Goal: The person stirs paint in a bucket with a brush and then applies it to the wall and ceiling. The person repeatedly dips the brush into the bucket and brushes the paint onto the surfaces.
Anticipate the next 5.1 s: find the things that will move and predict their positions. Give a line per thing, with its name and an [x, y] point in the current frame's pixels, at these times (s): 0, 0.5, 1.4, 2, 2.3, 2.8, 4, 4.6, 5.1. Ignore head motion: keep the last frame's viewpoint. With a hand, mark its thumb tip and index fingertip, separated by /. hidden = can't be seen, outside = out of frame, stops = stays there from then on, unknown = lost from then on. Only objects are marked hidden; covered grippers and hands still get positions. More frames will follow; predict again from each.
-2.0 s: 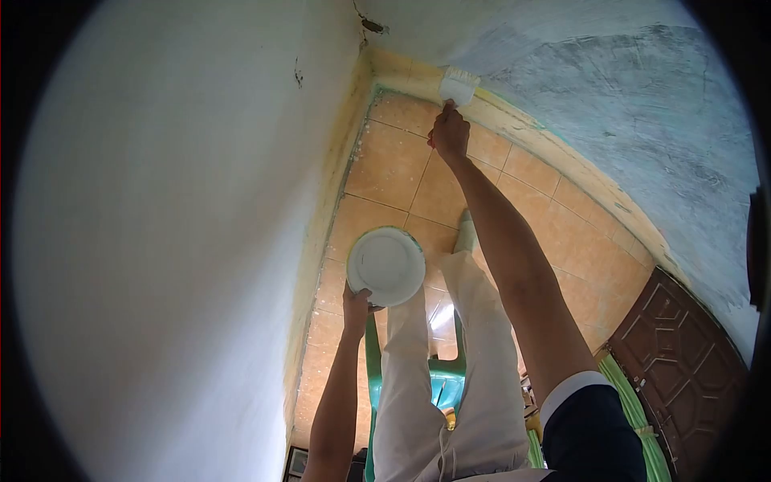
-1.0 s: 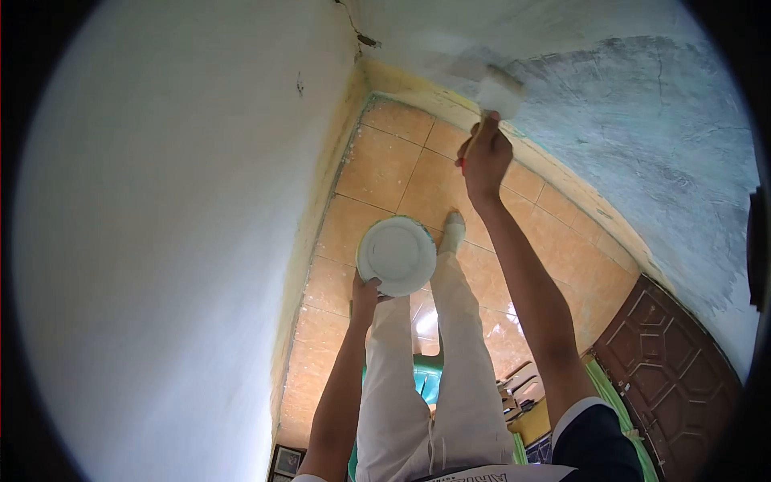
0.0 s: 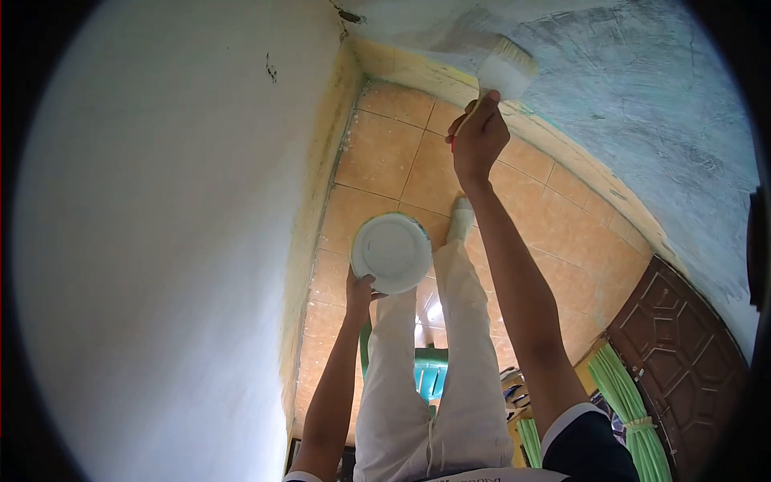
white paint bucket: [392, 253] [390, 236] [396, 239] [442, 239] [457, 241] [426, 244] [427, 225] stops
paintbrush with red-tipped handle: [496, 89] [457, 95] [458, 97] [492, 120] [460, 132] [450, 114] [449, 108] [451, 110] [471, 104]
left hand: [373, 278]/[366, 259] [371, 259]/[365, 242] [378, 261]/[372, 244] [445, 266]/[431, 254] [458, 269]/[444, 256] [431, 269]/[419, 260] [436, 248]/[427, 242] stops
right hand: [494, 94]/[462, 117] [452, 95]/[439, 118] [459, 97]/[442, 118] [498, 132]/[488, 141] [464, 139]/[457, 136] [444, 117]/[439, 118] [440, 116]/[442, 115] [446, 108]/[442, 115] [468, 103]/[462, 113]

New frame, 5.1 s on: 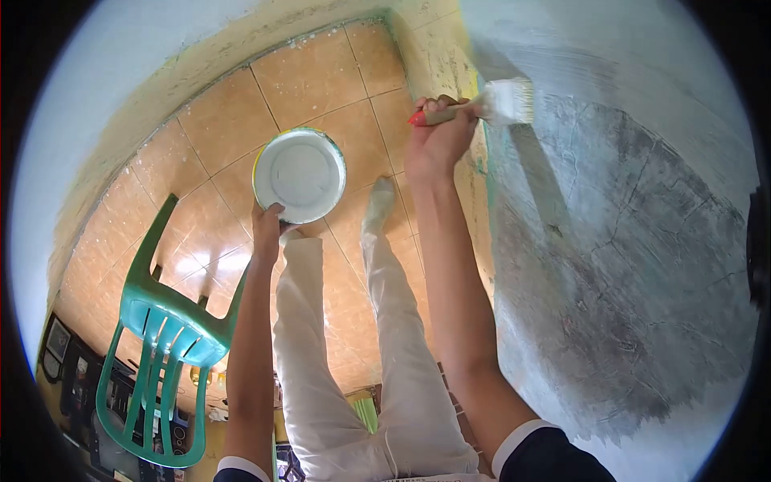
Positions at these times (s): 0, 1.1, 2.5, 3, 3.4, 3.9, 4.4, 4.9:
white paint bucket: [299, 176] [306, 185] [318, 198] [320, 196] [324, 195] [320, 203] [326, 198] [319, 197]
paintbrush with red-tipped handle: [479, 107] [430, 95] [459, 112] [464, 101] [456, 96] [461, 99] [438, 105] [480, 112]
right hand: [478, 104]/[460, 105] [430, 91]/[420, 92] [457, 108]/[443, 110] [463, 96]/[453, 98] [451, 92]/[438, 93] [456, 96]/[448, 96] [438, 99]/[428, 102] [480, 112]/[460, 117]

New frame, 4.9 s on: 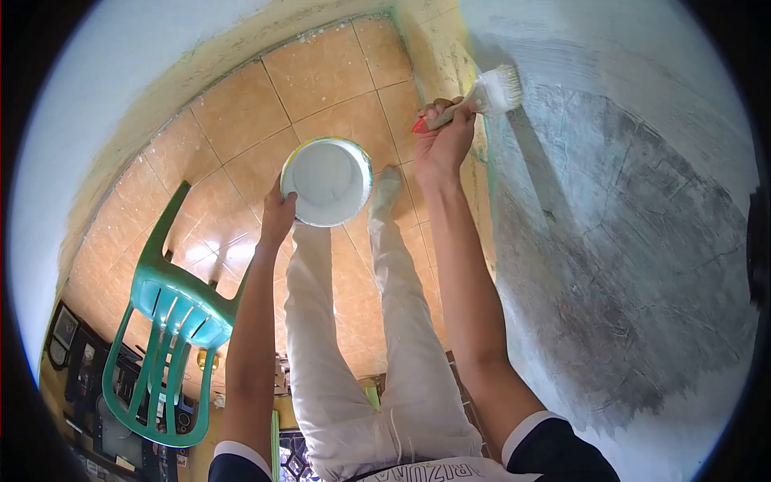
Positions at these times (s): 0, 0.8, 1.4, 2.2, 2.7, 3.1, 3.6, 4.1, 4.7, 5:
white paint bucket: [326, 182] [333, 187] [334, 187] [340, 201] [345, 212] [311, 205] [302, 201] [316, 222] [324, 233] [318, 235]
paintbrush with red-tipped handle: [473, 101] [460, 99] [475, 99] [515, 118] [452, 111] [517, 97] [561, 137] [592, 143] [523, 124] [677, 221]
left hand: [291, 195]/[287, 168] [299, 198]/[294, 172] [299, 199]/[295, 171] [303, 218]/[292, 187] [308, 228]/[299, 196] [269, 215]/[269, 180] [258, 210]/[260, 173] [270, 231]/[273, 193] [285, 253]/[286, 223] [278, 256]/[279, 226]
right hand: [474, 102]/[455, 106] [459, 98]/[444, 100] [474, 98]/[465, 101] [519, 115]/[513, 122] [459, 108]/[447, 116] [518, 101]/[503, 101] [564, 140]/[527, 124] [602, 148]/[564, 122] [537, 124]/[506, 113] [683, 239]/[649, 208]

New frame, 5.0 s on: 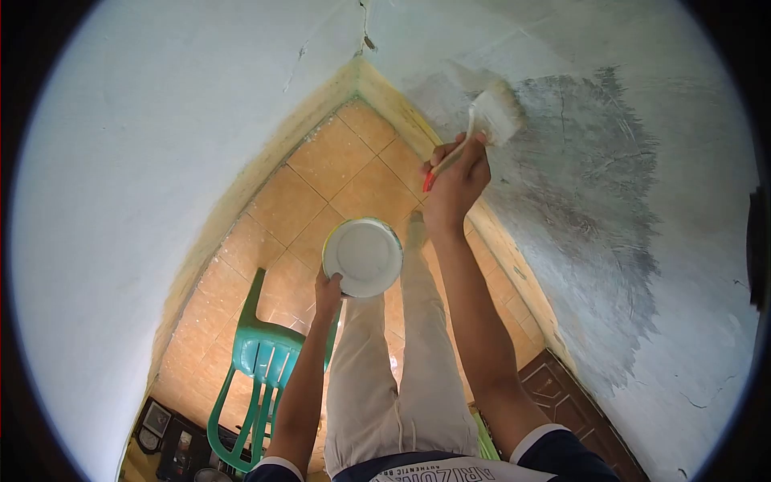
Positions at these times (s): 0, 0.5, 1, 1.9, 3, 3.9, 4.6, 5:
white paint bucket: [361, 257] [355, 262] [356, 264] [353, 271] [355, 262] stops
paintbrush with red-tipped handle: [476, 133] [415, 142] [445, 131] [444, 132] [481, 124] [460, 127] [463, 122] [422, 133]
left hand: [339, 275]/[336, 259] [335, 280]/[330, 264] [335, 284]/[331, 266] [332, 288]/[326, 272] [328, 279]/[325, 260] [335, 279]/[330, 258] [330, 280]/[325, 259] [333, 281]/[330, 264]
right hand: [486, 136]/[454, 141] [422, 138]/[402, 151] [452, 128]/[429, 134] [455, 131]/[429, 139] [482, 127]/[445, 137] [465, 129]/[436, 139] [466, 122]/[437, 133] [423, 127]/[406, 140]

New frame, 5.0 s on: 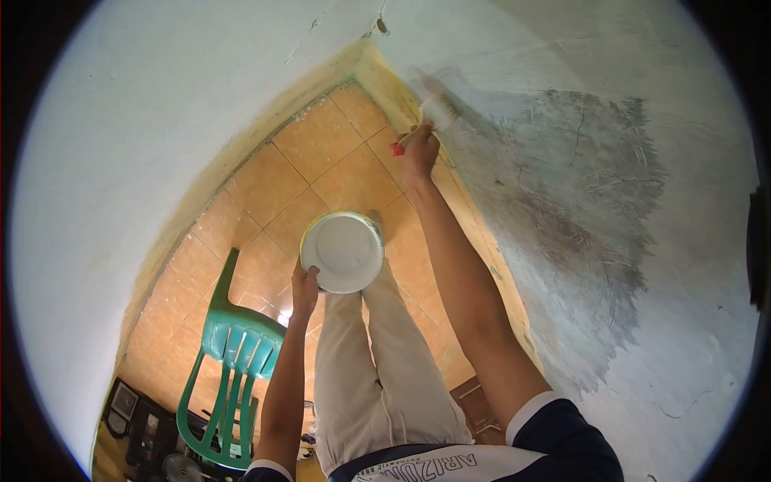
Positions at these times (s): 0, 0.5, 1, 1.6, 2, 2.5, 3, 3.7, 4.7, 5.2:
white paint bucket: [342, 252] [364, 237] [347, 241] [346, 235] [348, 236] [352, 233] [347, 234] [350, 243] [328, 238] [333, 237]
paintbrush with red-tipped handle: [425, 124] [453, 136] [438, 122] [415, 137] [457, 129] [418, 130] [444, 132] [448, 140] [461, 125] [408, 140]
left hand: [315, 269]/[312, 250] [337, 257]/[332, 238] [327, 261]/[327, 252] [327, 253]/[327, 245] [328, 253]/[328, 245] [331, 252]/[330, 243] [326, 255]/[327, 248] [328, 262]/[327, 251] [305, 257]/[302, 238] [311, 256]/[310, 242]
right hand: [428, 118]/[408, 130] [460, 136]/[434, 141] [444, 120]/[419, 126] [426, 130]/[406, 140] [456, 131]/[430, 139] [424, 125]/[407, 133] [445, 130]/[424, 137] [449, 141]/[426, 148] [470, 124]/[450, 126] [413, 136]/[392, 147]

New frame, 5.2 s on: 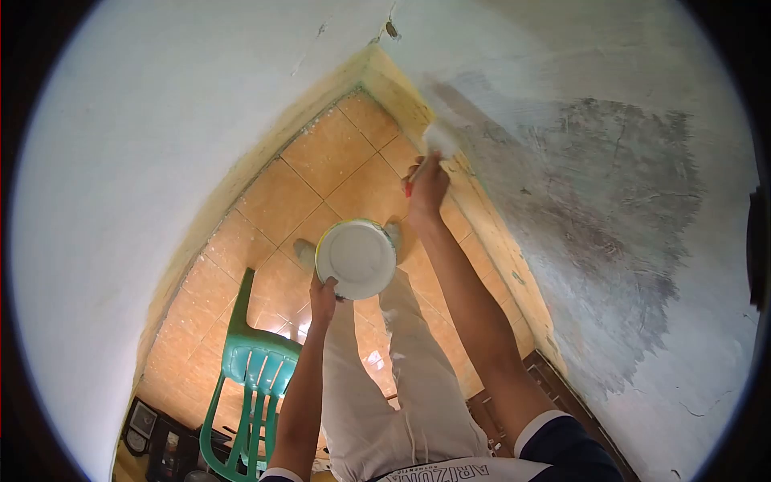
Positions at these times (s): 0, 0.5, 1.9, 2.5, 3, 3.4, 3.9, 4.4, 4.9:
white paint bucket: [355, 258] [350, 267] [347, 270] [296, 234] [304, 239] [295, 246] stops
paintbrush with red-tipped handle: [432, 153] [451, 133] [639, 152] [686, 203] [561, 153] [692, 195] [712, 194] [621, 171] [659, 170]
left hand: [334, 279]/[331, 264] [328, 285]/[325, 269] [298, 298]/[303, 268] [244, 259]/[253, 227] [249, 260]/[258, 228] [241, 253]/[249, 228] [236, 249]/[247, 226] stops
right hand: [437, 149]/[415, 161] [460, 127]/[441, 134] [640, 161]/[603, 157] [693, 213]/[652, 204] [572, 155]/[532, 162] [698, 200]/[661, 197] [720, 203]/[683, 201] [633, 169]/[586, 175] [673, 170]/[623, 167]

